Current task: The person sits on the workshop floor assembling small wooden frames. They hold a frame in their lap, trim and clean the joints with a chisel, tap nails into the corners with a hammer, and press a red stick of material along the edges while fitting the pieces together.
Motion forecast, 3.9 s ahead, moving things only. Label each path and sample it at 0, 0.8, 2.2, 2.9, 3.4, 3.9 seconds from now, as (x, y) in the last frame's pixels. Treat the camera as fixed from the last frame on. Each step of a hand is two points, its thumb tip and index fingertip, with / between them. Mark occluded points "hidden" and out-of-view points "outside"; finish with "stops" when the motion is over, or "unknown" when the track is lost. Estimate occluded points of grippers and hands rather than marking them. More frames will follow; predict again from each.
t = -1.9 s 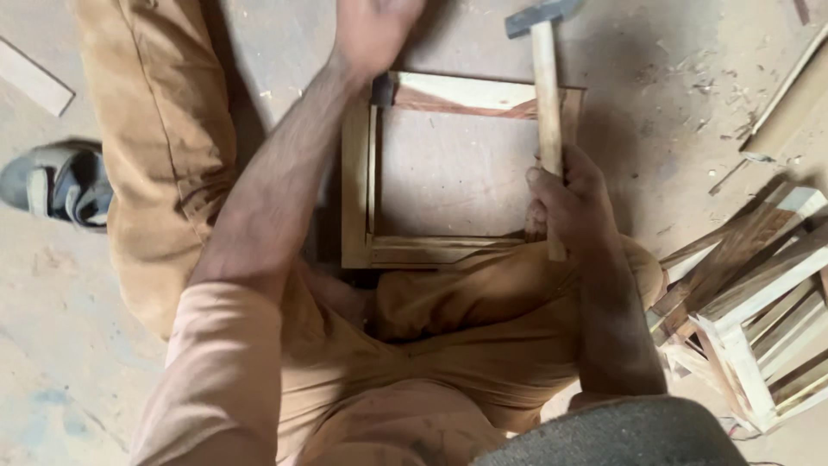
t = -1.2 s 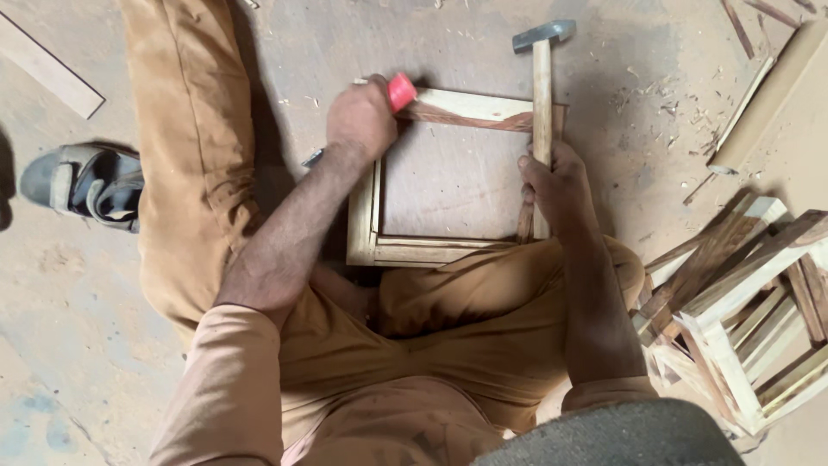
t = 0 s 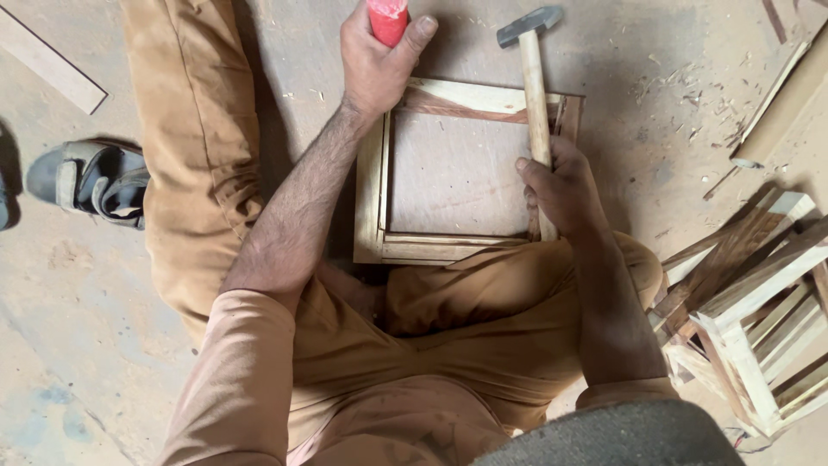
hammer with wooden handle: (537, 106) (521, 84) (493, 102) (478, 113) (464, 133) (464, 119)
chisel with red handle: (386, 45) (424, 54) (422, 37) (355, 111) (313, 158) (359, 140)
thin pale wooden strip: (386, 171) (386, 171) (386, 171) (386, 171) (408, 152) hidden
left hand: (429, 25)/(403, 32) (462, 42)/(449, 20) (463, 19)/(453, 17) unknown
right hand: (533, 171)/(537, 170) (537, 153)/(553, 142) (496, 181)/(514, 155) (424, 188)/(435, 165) (391, 201)/(413, 203) (483, 180)/(479, 184)

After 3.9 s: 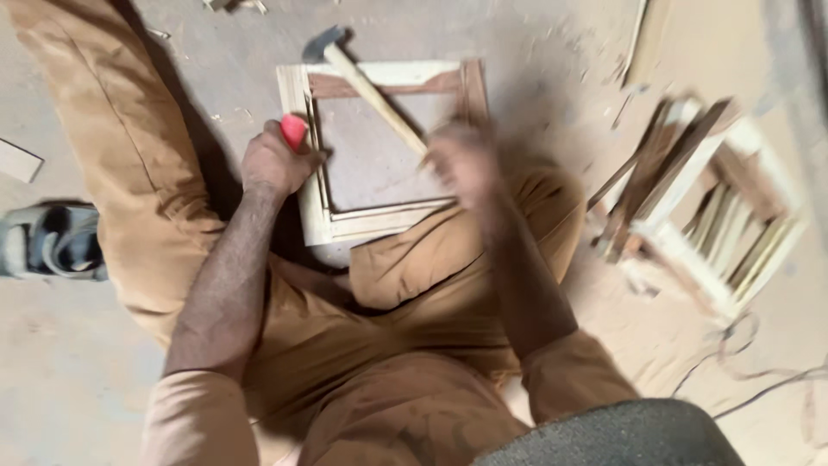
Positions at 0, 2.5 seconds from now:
hammer with wooden handle: (382, 106) (450, 71)
chisel with red handle: (295, 149) (329, 60)
left hand: (324, 159)/(284, 139) (356, 39)/(343, 37)
right hand: (413, 155)/(413, 162) (463, 126)/(464, 132)

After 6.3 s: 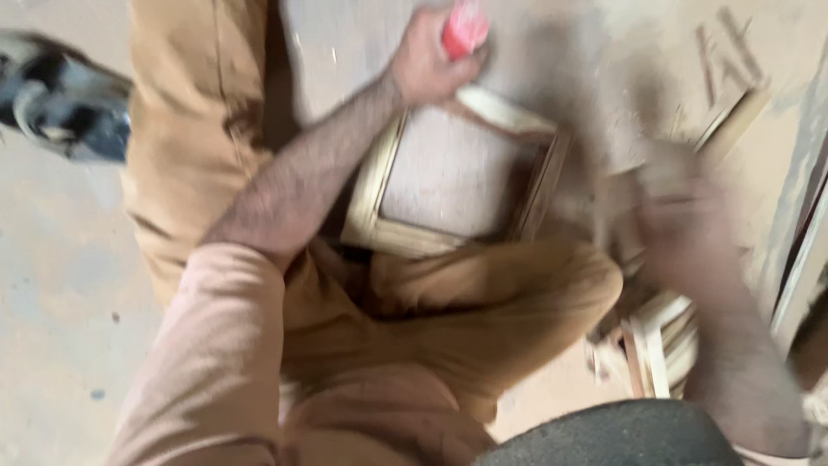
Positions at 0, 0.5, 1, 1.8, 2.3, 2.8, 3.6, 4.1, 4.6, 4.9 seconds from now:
hammer with wooden handle: (653, 181) (522, 132) (582, 143) (557, 150) (554, 152) (565, 149) (652, 211) (713, 255) outside (551, 164)
chisel with red handle: (450, 52) (433, 56) (411, 66) (409, 61) (418, 64) (434, 68) (461, 75) (459, 88) (453, 88) (448, 94)
left hand: (476, 58)/(476, 35) (478, 113)/(472, 47) (445, 1)/(439, 40) (447, 49)/(429, 52) (430, 32)/(425, 47) unknown
right hand: (621, 190)/(627, 178) (548, 191)/(555, 179) (561, 165)/(553, 170) (541, 159)/(535, 163) (540, 158)/(534, 164) (551, 158)/(544, 155) (683, 232)/(683, 230) (617, 266)/(626, 263) (751, 299)/(774, 301) (524, 239)/(537, 232)

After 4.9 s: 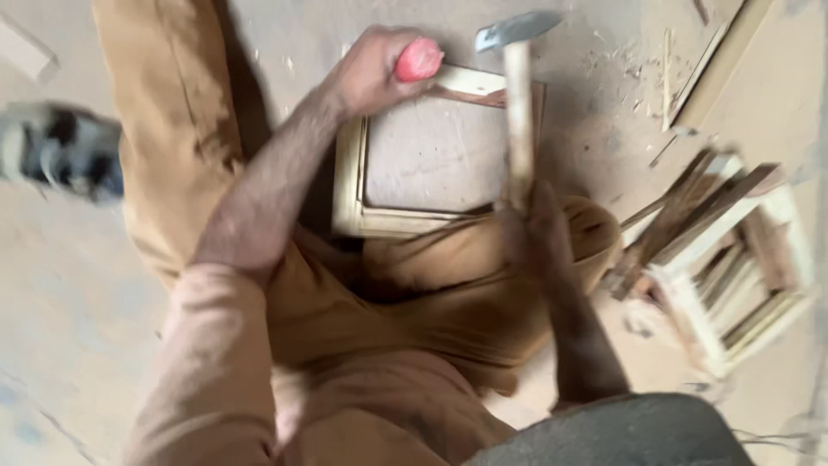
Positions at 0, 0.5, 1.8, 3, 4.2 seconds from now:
hammer with wooden handle: (519, 116) (505, 105) (504, 91) (743, 177) (479, 113)
chisel with red handle: (399, 71) (330, 63) (381, 54) (407, 51) (255, 40)
left hand: (436, 84)/(434, 58) (319, 27)/(314, 27) (417, 58)/(406, 44) (435, 56)/(423, 39) (250, 2)/(257, 28)
right hand: (507, 198)/(520, 189) (480, 163)/(486, 159) (490, 168)/(495, 164) (786, 120)/outside (467, 148)/(475, 151)

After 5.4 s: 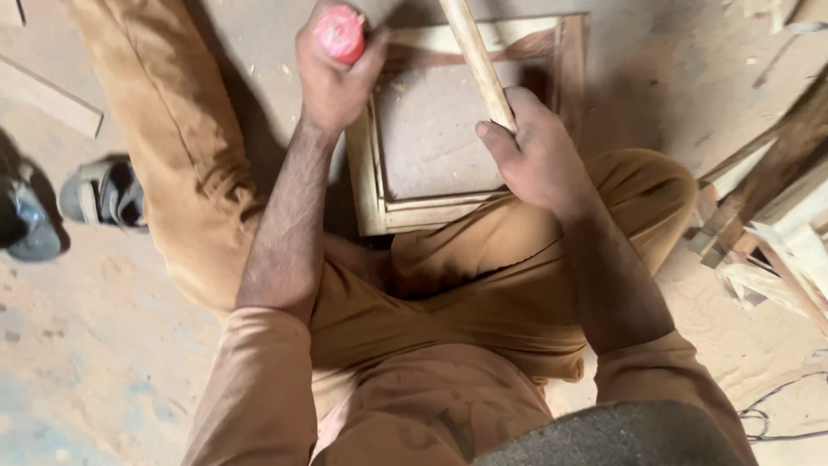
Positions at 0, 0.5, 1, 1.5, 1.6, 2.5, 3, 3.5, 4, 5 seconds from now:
hammer with wooden handle: (476, 58) (428, 69) (484, 49) (511, 44) (509, 53) (557, 19) (582, 21) (672, 69) (749, 134) (509, 115)
chisel with red handle: (344, 49) (334, 54) (329, 57) (311, 69) (274, 55) (454, 94) (449, 88) (446, 67) (438, 69) (303, 42)
left hand: (382, 31)/(363, 37) (368, 43)/(361, 25) (365, 52)/(349, 46) (260, 26)/(269, 41) (226, 14)/(242, 26) (483, 103)/(486, 83) (481, 97)/(484, 75) (485, 67)/(483, 39) (478, 65)/(476, 39) (311, 18)/(310, 18)
right hand: (491, 128)/(501, 114) (512, 151)/(516, 142) (490, 114)/(505, 104) (502, 86)/(508, 83) (496, 86)/(509, 77) (541, 83)/(539, 78) (559, 82)/(560, 76) (600, 141)/(589, 139) (627, 167)/(605, 165) (493, 168)/(496, 171)

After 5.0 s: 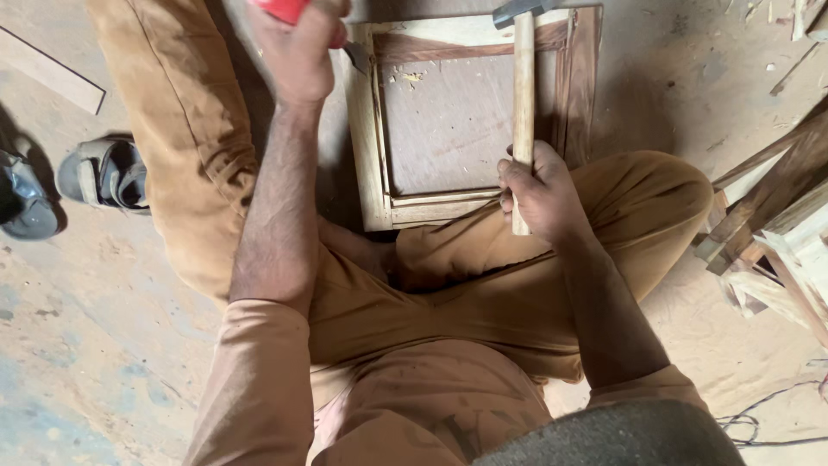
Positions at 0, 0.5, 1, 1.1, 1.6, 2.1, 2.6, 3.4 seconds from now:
hammer with wooden handle: (524, 110) (522, 110) (525, 108) (523, 105) (531, 103) (542, 98) outside (533, 45)
chisel with red handle: (317, 23) (341, 26) (384, 23) (391, 22) (414, 10) outside (419, 5) (381, 29)
left hand: outside (370, 8)/(355, 10) (421, 14)/(406, 23) (426, 15)/(409, 17) (447, 5)/outside outside (446, 7)/outside (412, 38)/outside
right hand: (504, 164)/(508, 166) (502, 165)/(506, 166) (512, 123)/(508, 131) (510, 101)/(506, 110) (512, 110)/(513, 122) (523, 120)/(522, 128) outside (517, 73)/(536, 59)

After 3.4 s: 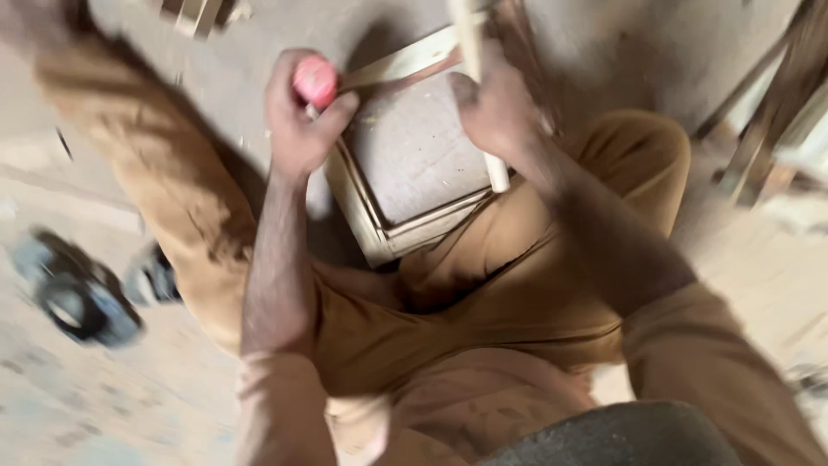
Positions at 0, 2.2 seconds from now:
hammer with wooden handle: (471, 52) (506, 72)
right hand: (462, 83)/(478, 63) (375, 133)/(371, 128)

